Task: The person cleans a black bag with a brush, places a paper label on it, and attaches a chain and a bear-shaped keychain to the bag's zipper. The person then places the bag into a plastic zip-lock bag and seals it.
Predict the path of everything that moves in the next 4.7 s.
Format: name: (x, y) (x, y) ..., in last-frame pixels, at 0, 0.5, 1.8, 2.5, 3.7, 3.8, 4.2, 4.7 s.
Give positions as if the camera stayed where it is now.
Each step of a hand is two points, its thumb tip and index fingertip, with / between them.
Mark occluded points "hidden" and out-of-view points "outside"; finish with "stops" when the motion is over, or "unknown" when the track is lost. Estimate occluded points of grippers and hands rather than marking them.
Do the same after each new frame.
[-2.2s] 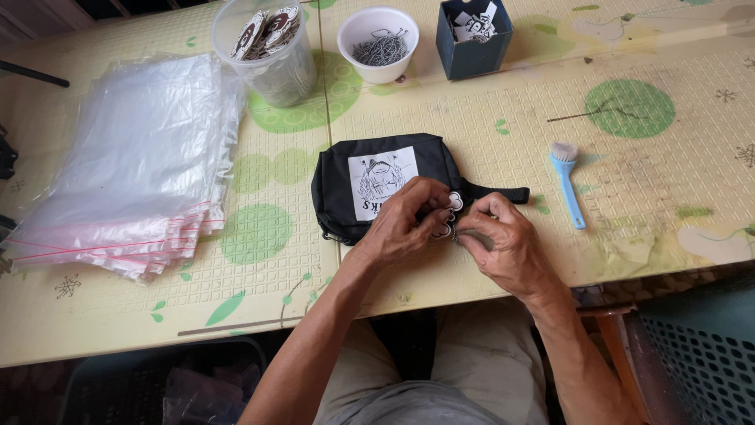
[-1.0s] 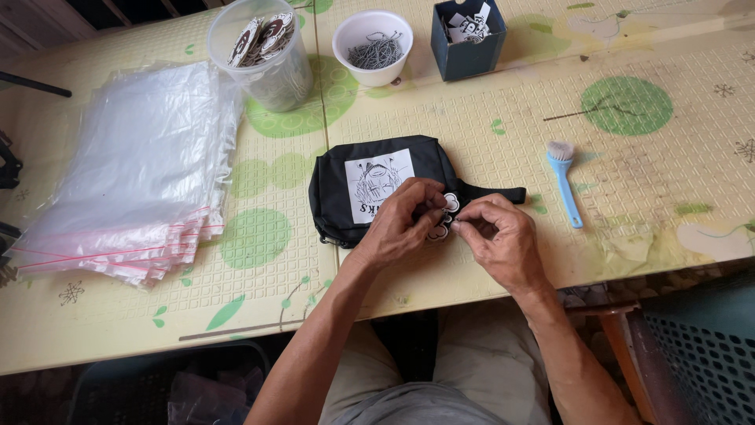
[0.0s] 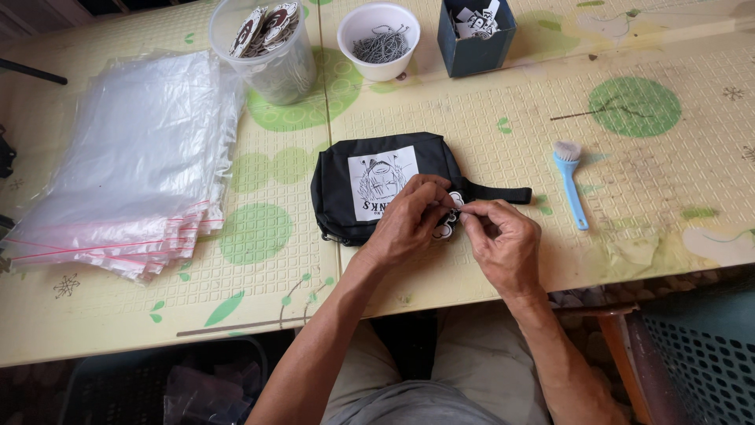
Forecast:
small metal ball chain: (458, 213) (457, 217) (455, 216) (454, 225) (462, 250) (465, 251) (459, 231) (454, 211)
right hand: (467, 211)/(462, 209) (463, 215)/(472, 210) (458, 212)/(472, 215) (458, 225)/(474, 221) (472, 251)/(477, 242) (475, 253)/(478, 244) (465, 236)/(470, 232) (452, 216)/(453, 213)

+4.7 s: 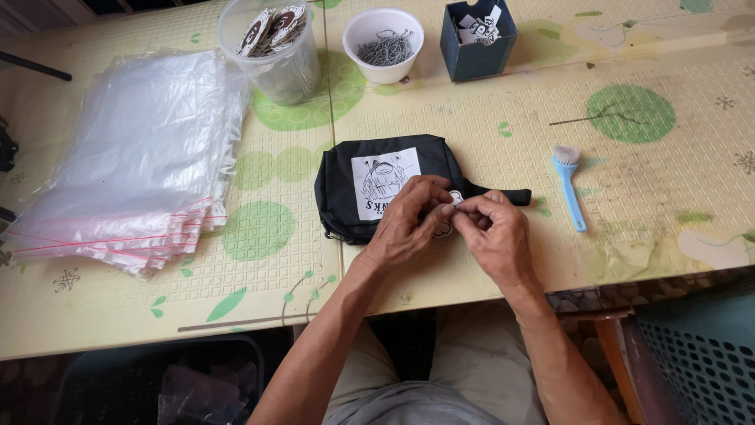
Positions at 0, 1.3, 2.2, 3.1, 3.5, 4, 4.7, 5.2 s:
small metal ball chain: (455, 210) (465, 233) (467, 227) (466, 212) (457, 215) stops
right hand: (454, 216)/(454, 212) (465, 219)/(460, 225) (467, 221)/(467, 221) (463, 212)/(472, 213) (462, 213)/(459, 212) (468, 215)/(458, 219) stops

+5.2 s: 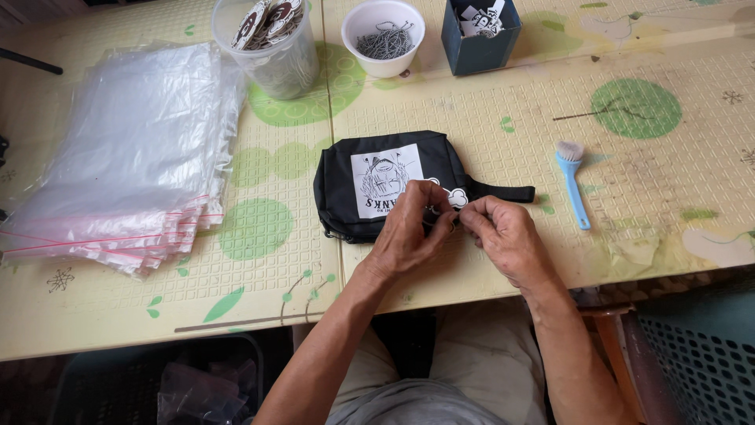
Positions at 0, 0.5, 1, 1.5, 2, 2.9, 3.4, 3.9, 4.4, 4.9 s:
small NAWRI paper label: hidden hidden hidden hidden hidden hidden hidden outside (393, 176) (402, 260)
left hand: (451, 217)/(443, 198) (438, 210)/(440, 193) (432, 207)/(437, 194) (433, 206)/(437, 194) (427, 202)/(418, 192) (431, 202)/(419, 153) (422, 201)/(415, 155) (415, 195)/(406, 154) (392, 171)/(390, 148) (409, 234)/(403, 210)
right hand: (465, 211)/(460, 218) (463, 218)/(464, 223) (459, 224)/(462, 226) (457, 229)/(460, 232) (461, 197)/(463, 204) (490, 34)/(482, 27) (482, 34)/(469, 18) outside (418, 196)/(412, 172) (412, 260)/(402, 224)

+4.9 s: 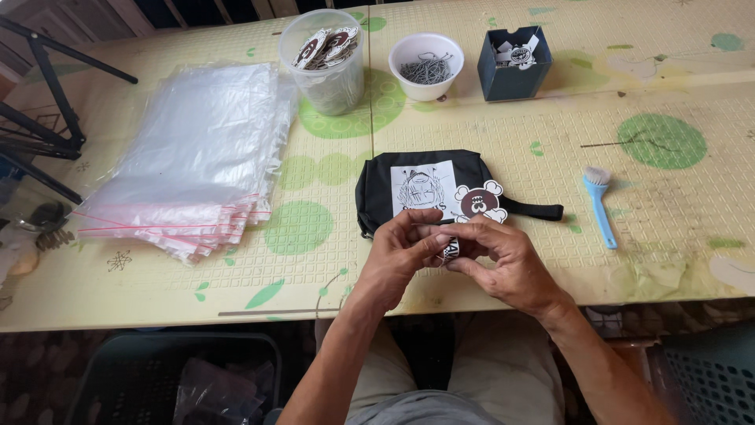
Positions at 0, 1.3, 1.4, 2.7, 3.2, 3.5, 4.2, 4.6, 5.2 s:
black zip pouch with white patch: (426, 194) (426, 194) (423, 196) (460, 204) (474, 218) (481, 217) (490, 215) (493, 213) (493, 207)
small NAWRI paper label: (449, 249) (417, 186) (417, 185) (448, 201) (448, 201) (448, 201) (448, 201) (448, 201) (456, 199)
clear zip-lock bag with red strip: hidden hidden (207, 149) (194, 150) (199, 153) (223, 167) (333, 199) (330, 195) (324, 202)
light blue brush: (598, 207) (598, 207) (598, 207) (586, 190) (593, 201) stops
left hand: (447, 235)/(441, 216) (385, 202)/(370, 182) (377, 200)/(363, 180) (178, 196)/(197, 201) (187, 170)/(172, 173) (227, 166)/(232, 181) (397, 206)/(384, 193) (382, 201)/(381, 189) (382, 198)/(385, 190)
right hand: (448, 261)/(441, 227) (437, 197)/(435, 185) (436, 193)/(434, 177) (540, 214)/(530, 204) (558, 220)/(545, 209) (572, 220)/(552, 211) (584, 215)/(581, 204) (442, 255)/(447, 228) (424, 205)/(421, 196)

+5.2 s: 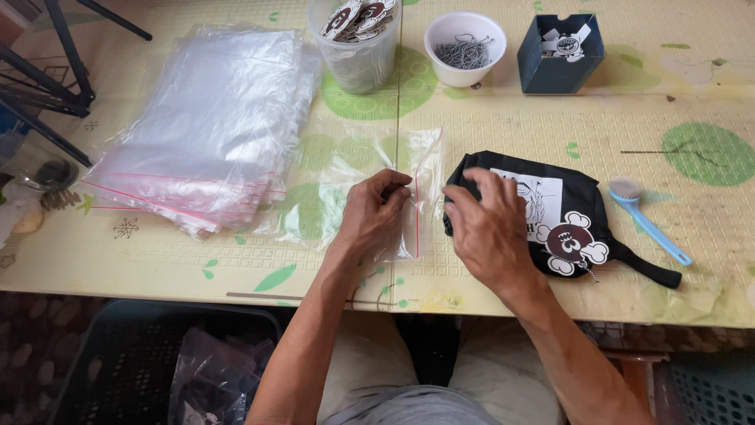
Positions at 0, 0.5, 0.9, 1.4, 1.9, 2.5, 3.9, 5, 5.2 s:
black zip pouch with white patch: (527, 210) (527, 210) (523, 209) (487, 197) (474, 191) (469, 200) (364, 183) (477, 193) (462, 189)
brown and white bear-shaped tag: (569, 243) (569, 243) (567, 242) (536, 217) (514, 213) (511, 225) hidden (504, 222) (498, 216)
small metal ball chain: (591, 272) (591, 272) (589, 271) (560, 240) (537, 236) (530, 252) hidden (518, 250) (513, 243)
small NAWRI paper label: (496, 202) (501, 200) (505, 198) (473, 191) (457, 185) (455, 192) hidden (465, 183) (457, 179)
clear zip-lock bag with red strip: (352, 191) (341, 186) (344, 191) (340, 190) (346, 184) (352, 184) (366, 185) (469, 201) (466, 194)
left hand: (408, 190)/(410, 182) (399, 185)/(401, 172) (400, 182)/(402, 171) (390, 176)/(397, 164) (399, 180)/(400, 165) (416, 182)/(404, 187) (416, 191)/(411, 183) (436, 149)/(415, 134) (347, 182)/(332, 180)
right hand: (453, 202)/(450, 192) (439, 162)/(434, 162) (459, 231)/(469, 215) (436, 236)/(433, 223) (421, 237)/(412, 218) (534, 195)/(534, 176) (438, 185)/(437, 175) (540, 197)/(552, 190) (532, 195)/(542, 188)

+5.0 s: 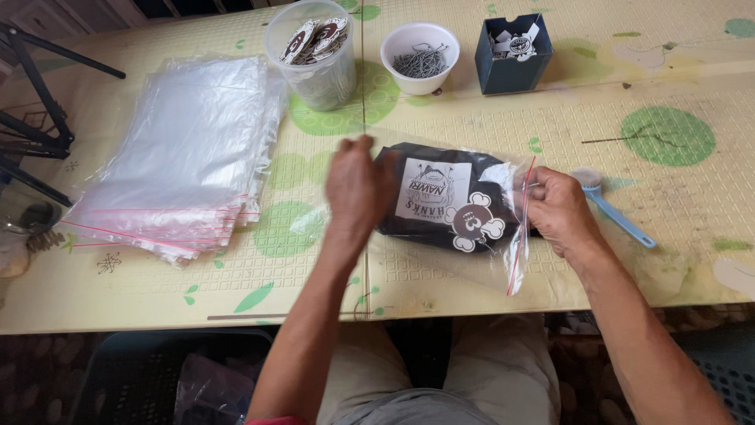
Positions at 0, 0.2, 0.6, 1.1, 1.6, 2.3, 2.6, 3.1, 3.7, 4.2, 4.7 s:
black zip pouch with white patch: (442, 196) (428, 194) (398, 186) (375, 189) (380, 188) stops
brown and white bear-shaped tag: (473, 222) (464, 217) (433, 202) (401, 204) (411, 203) (406, 208) (404, 208) (397, 199) (400, 206) stops
small metal ball chain: (490, 248) (483, 241) (461, 221) (431, 223) (435, 225) (434, 233) (432, 234) (427, 221) (442, 228) hidden hidden
small NAWRI paper label: (427, 188) (421, 185) (388, 180) (367, 184) (370, 181) (370, 187) (372, 184) (367, 182) (375, 185) stops
clear zip-lock bag with red strip: (425, 207) (421, 201) (410, 194) (404, 201) (410, 200) (408, 200) (406, 198) (405, 195) (412, 204) stops
left hand: (392, 159)/(372, 147) (314, 198)/(301, 197) (305, 230)/(304, 224) (307, 213)/(304, 218) (315, 202)/(319, 212) (317, 208)/(320, 212) (318, 207)/(321, 211) (320, 210)/(323, 212) (325, 205)/(323, 214) (311, 141)/(298, 137) (320, 135)/(308, 136)
right hand: (502, 194)/(513, 187) (494, 194)/(504, 186) (464, 171)/(472, 164) (516, 120)/(494, 150) (495, 182)/(496, 184) (442, 199)/(445, 206) (445, 192)/(454, 208) (449, 191)/(442, 185) (481, 170)/(506, 133) (380, 211)/(400, 172) (379, 211)/(400, 171)

